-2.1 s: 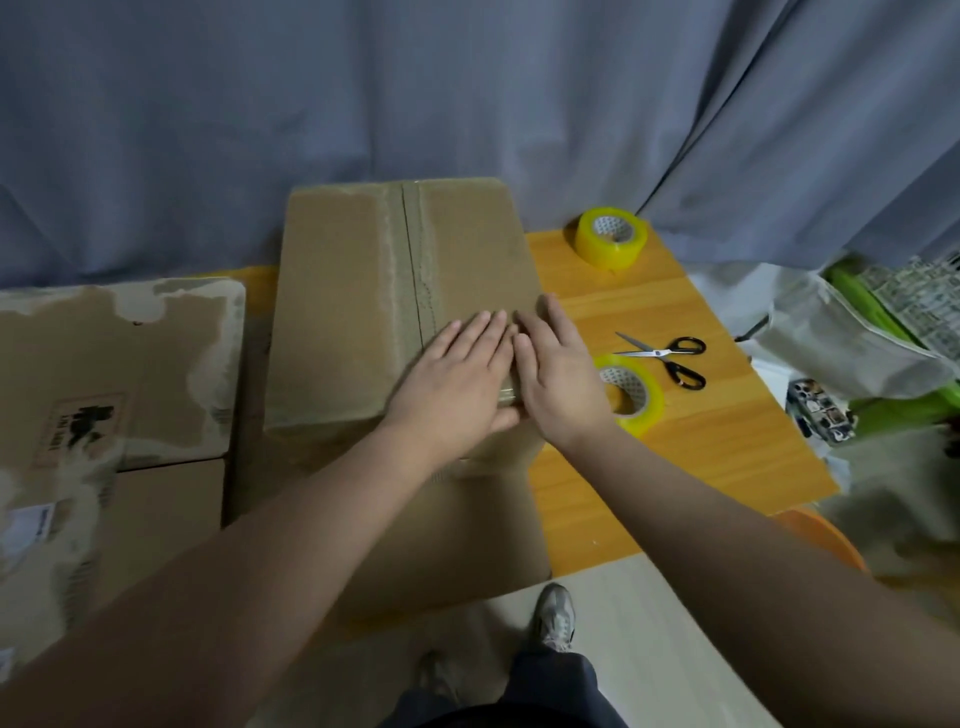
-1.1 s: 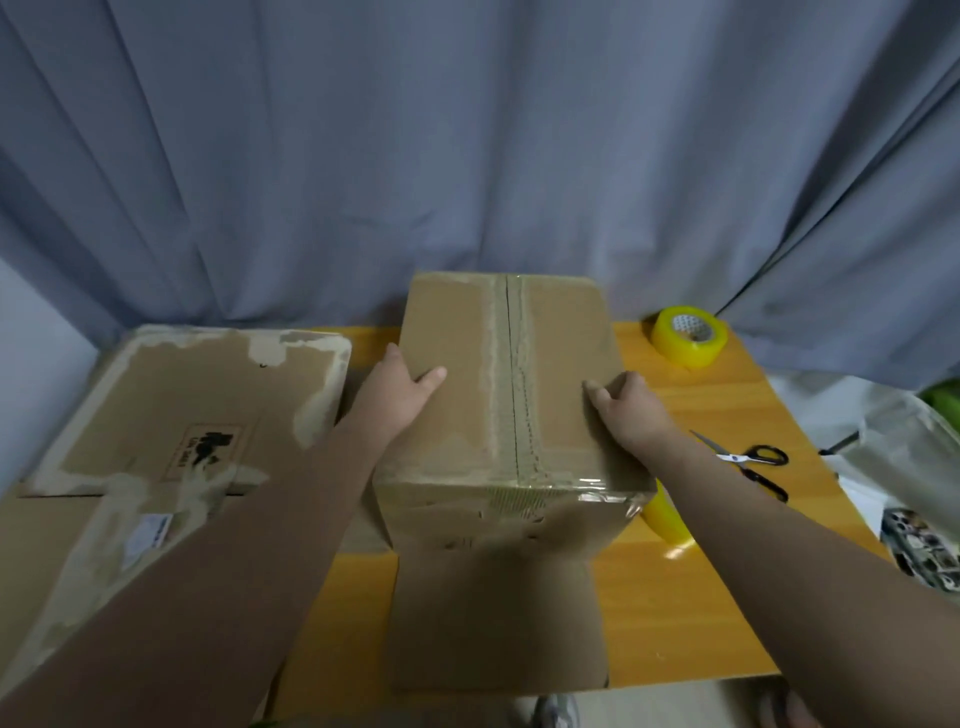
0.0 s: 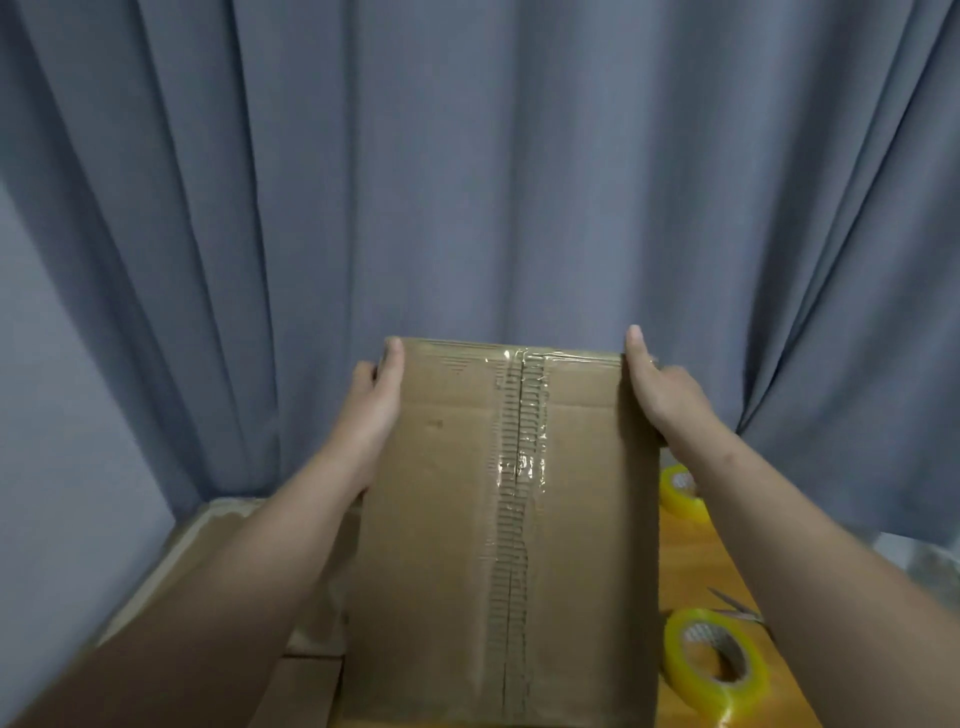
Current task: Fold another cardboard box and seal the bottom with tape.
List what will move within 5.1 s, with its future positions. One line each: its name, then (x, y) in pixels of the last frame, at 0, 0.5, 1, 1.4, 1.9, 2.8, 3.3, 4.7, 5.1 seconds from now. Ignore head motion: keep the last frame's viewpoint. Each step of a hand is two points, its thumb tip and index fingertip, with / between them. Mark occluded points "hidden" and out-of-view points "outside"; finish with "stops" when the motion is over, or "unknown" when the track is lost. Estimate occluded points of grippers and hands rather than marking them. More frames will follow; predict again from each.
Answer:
brown cardboard box with handwritten marks: (510, 525) (428, 378) (442, 542) (469, 523) (485, 505) (608, 495) (621, 494) (608, 499) (633, 513)
left hand: (393, 326)/(394, 362) (359, 396)/(331, 357) (448, 563)/(440, 518) (360, 490)/(338, 517) (394, 485)/(378, 472) (582, 477)/(542, 464) (595, 479)/(555, 464) (582, 469)/(535, 451) (595, 472)/(580, 475)
right hand: (635, 324)/(637, 375) (590, 455)/(571, 416) (488, 508)/(560, 459) (571, 470)/(590, 459) (583, 447)/(607, 428) (731, 436)/(744, 439) (764, 440)/(777, 436) (743, 452)/(762, 453) (760, 463)/(763, 456)

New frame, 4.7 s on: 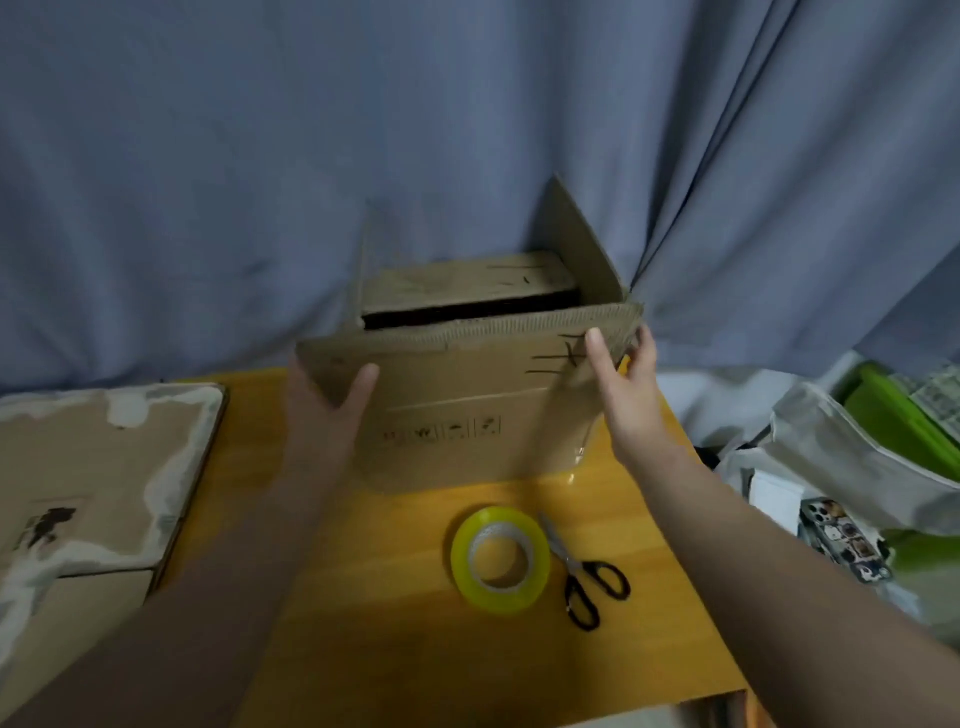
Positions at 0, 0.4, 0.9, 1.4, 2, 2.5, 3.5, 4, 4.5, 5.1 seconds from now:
brown cardboard box with handwritten marks: (473, 368) (496, 379) (526, 347) (487, 356) stops
cardboard box with torn white patches: (90, 525) (90, 525) (90, 525) (90, 525) (157, 588) (289, 534) (293, 526) (285, 516) (300, 421) (265, 414)
left hand: (373, 365)/(321, 339) (396, 365)/(390, 365) (418, 381)/(395, 374) (105, 532)/(112, 505) outside/(26, 581) (18, 628)/(37, 584) outside outside outside outside
right hand: (587, 329)/(628, 319) (612, 339)/(623, 326) (534, 409)/(560, 411) (227, 507)/(232, 508) (76, 568)/(111, 561) (233, 500)/(265, 461) outside (6, 563)/(35, 545) outside (227, 443)/(259, 379)

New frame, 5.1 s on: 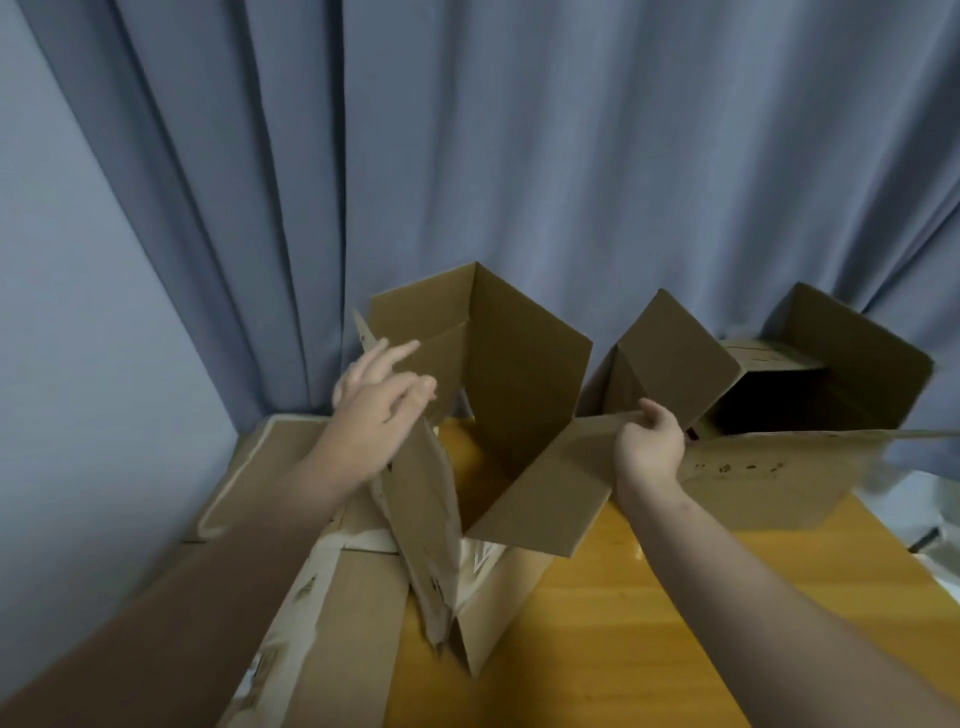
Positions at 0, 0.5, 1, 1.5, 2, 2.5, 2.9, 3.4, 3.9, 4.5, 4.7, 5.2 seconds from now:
cardboard box with torn white patches: (487, 450) (477, 425) (399, 436) (425, 497) (449, 490) (517, 477) (505, 479) (492, 455) (495, 467) (502, 482) (507, 481) (438, 503)
left hand: (439, 374)/(443, 399) (408, 407)/(400, 391) (328, 435)/(330, 411) (415, 510)/(422, 512) (415, 496)/(406, 488) (487, 490)/(488, 441) (403, 481)/(400, 440) (412, 424)/(413, 401) (442, 415)/(438, 389) (471, 489)/(439, 453) (465, 489)/(440, 502) (419, 482)/(414, 455)
right hand: (641, 435)/(646, 397) (624, 434)/(661, 400) (562, 467)/(578, 435) (547, 480)/(552, 466) (584, 449)/(578, 446) (532, 552)/(535, 483) (495, 556)/(499, 515) (464, 390)/(486, 332) (474, 476)/(484, 444) (541, 502)/(554, 468) (540, 494)/(588, 514) (452, 539)/(512, 498)

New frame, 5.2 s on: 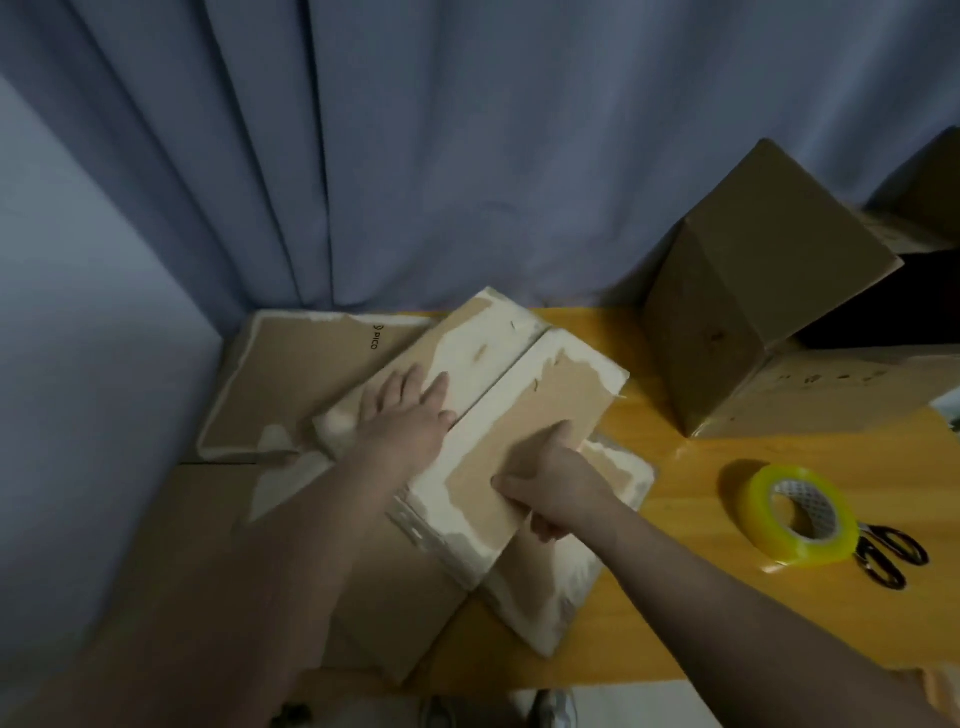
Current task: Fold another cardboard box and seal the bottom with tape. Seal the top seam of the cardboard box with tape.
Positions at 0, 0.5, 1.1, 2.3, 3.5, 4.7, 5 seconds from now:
cardboard box with torn white patches: (480, 435) (477, 429) (550, 425) (550, 425) (527, 439) stops
yellowish roll of packing tape: (798, 513) (798, 513) (798, 513) (701, 378) (530, 324) (525, 374) (501, 381)
left hand: (450, 404)/(439, 369) (456, 455)/(426, 411) (510, 395)/(492, 359) (594, 436)/(580, 386) (455, 342)/(455, 346) (360, 361)/(368, 366) (380, 387)/(376, 398)
right hand: (498, 475)/(563, 421) (507, 384)/(549, 321) (619, 411)/(654, 382) (720, 347)/(711, 378) (610, 282)/(546, 291) (464, 376)/(455, 330) (437, 354)/(435, 328)

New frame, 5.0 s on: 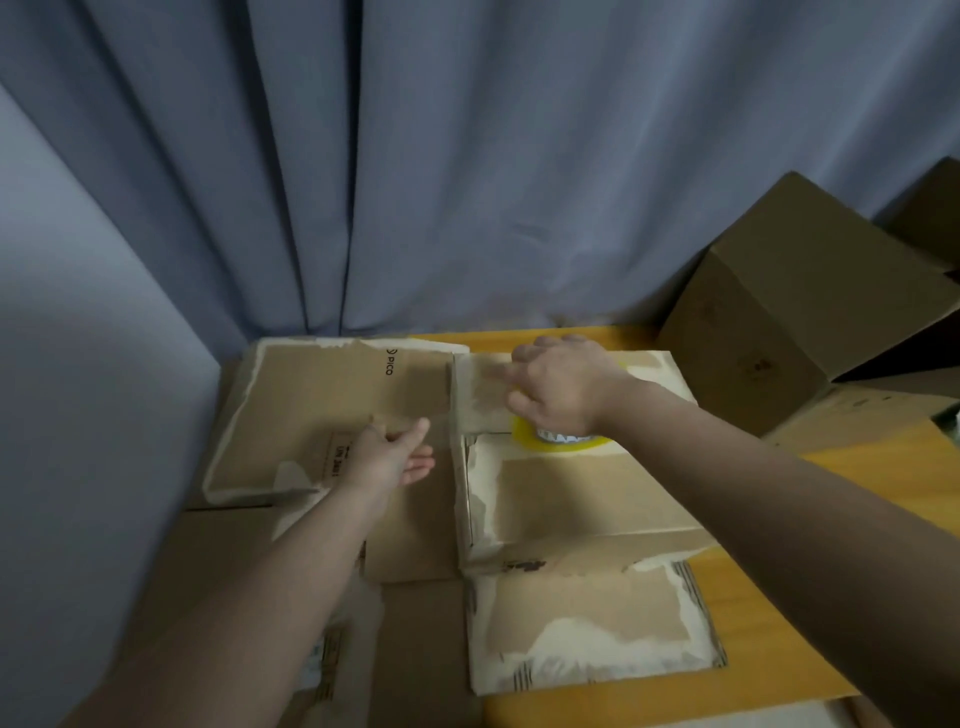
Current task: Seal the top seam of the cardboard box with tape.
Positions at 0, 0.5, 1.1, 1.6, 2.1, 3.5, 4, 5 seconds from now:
cardboard box with torn white patches: (578, 465) (578, 465) (581, 465) (581, 458) (528, 451) (552, 447) (551, 451) (556, 443)
yellowish roll of packing tape: (559, 413) (558, 404) (564, 398) (556, 399) (462, 393) (653, 402) (643, 398) (635, 388)
left hand: (423, 421)/(413, 431) (443, 436)/(431, 445) (521, 469)/(475, 405) (506, 459)/(460, 400) (448, 456)/(420, 413) (521, 445)/(468, 380) (527, 462)/(482, 400) (592, 461)/(538, 376)
right hand: (498, 387)/(486, 359) (517, 391)/(547, 350) (548, 415)/(575, 338) (617, 436)/(641, 385) (484, 409)/(486, 321) (625, 393)/(584, 371) (615, 400)/(580, 362) (638, 397)/(636, 318)

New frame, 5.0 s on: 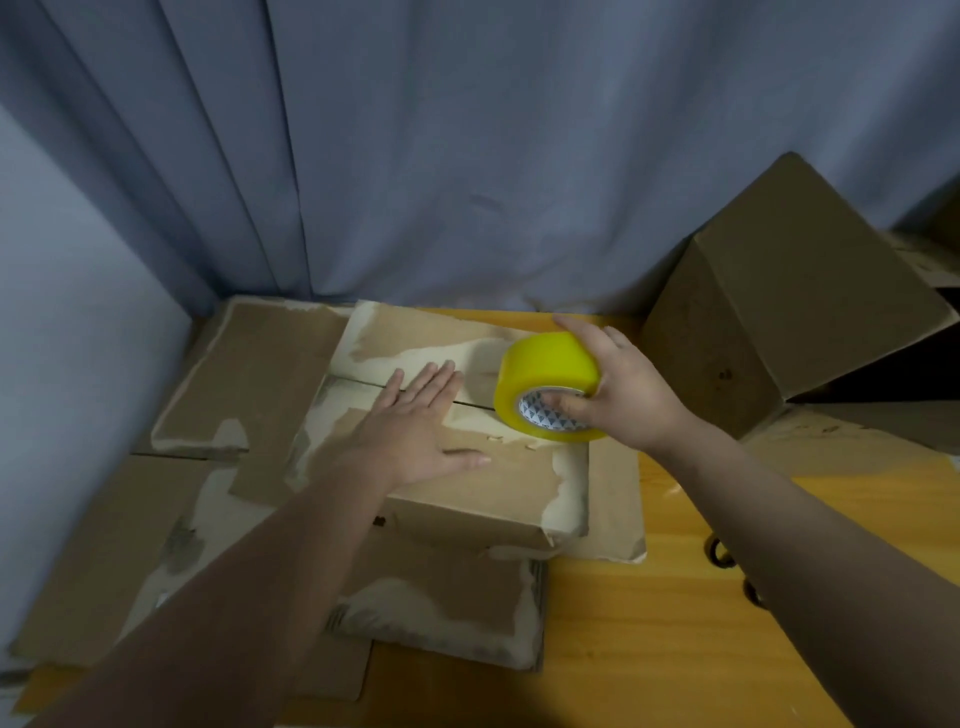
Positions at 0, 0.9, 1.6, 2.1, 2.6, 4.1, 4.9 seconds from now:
cardboard box with torn white patches: (450, 435) (447, 431) (443, 436) (453, 438) (445, 436) (539, 437) (539, 434)
yellowish roll of packing tape: (555, 386) (660, 429) (641, 457) (632, 474) (592, 536) (537, 601) (528, 615)
left hand: (490, 459)/(461, 362) (487, 442)/(481, 380) (460, 425)/(436, 377) (510, 519)/(471, 426) (450, 462)/(353, 450) (457, 517)/(472, 484) (540, 568)/(512, 549)
right hand: (544, 396)/(555, 309) (641, 425)/(584, 390) (620, 436)/(574, 389) (633, 464)/(590, 404) (602, 513)/(569, 442) (508, 591)/(554, 486) (538, 511)/(509, 466)

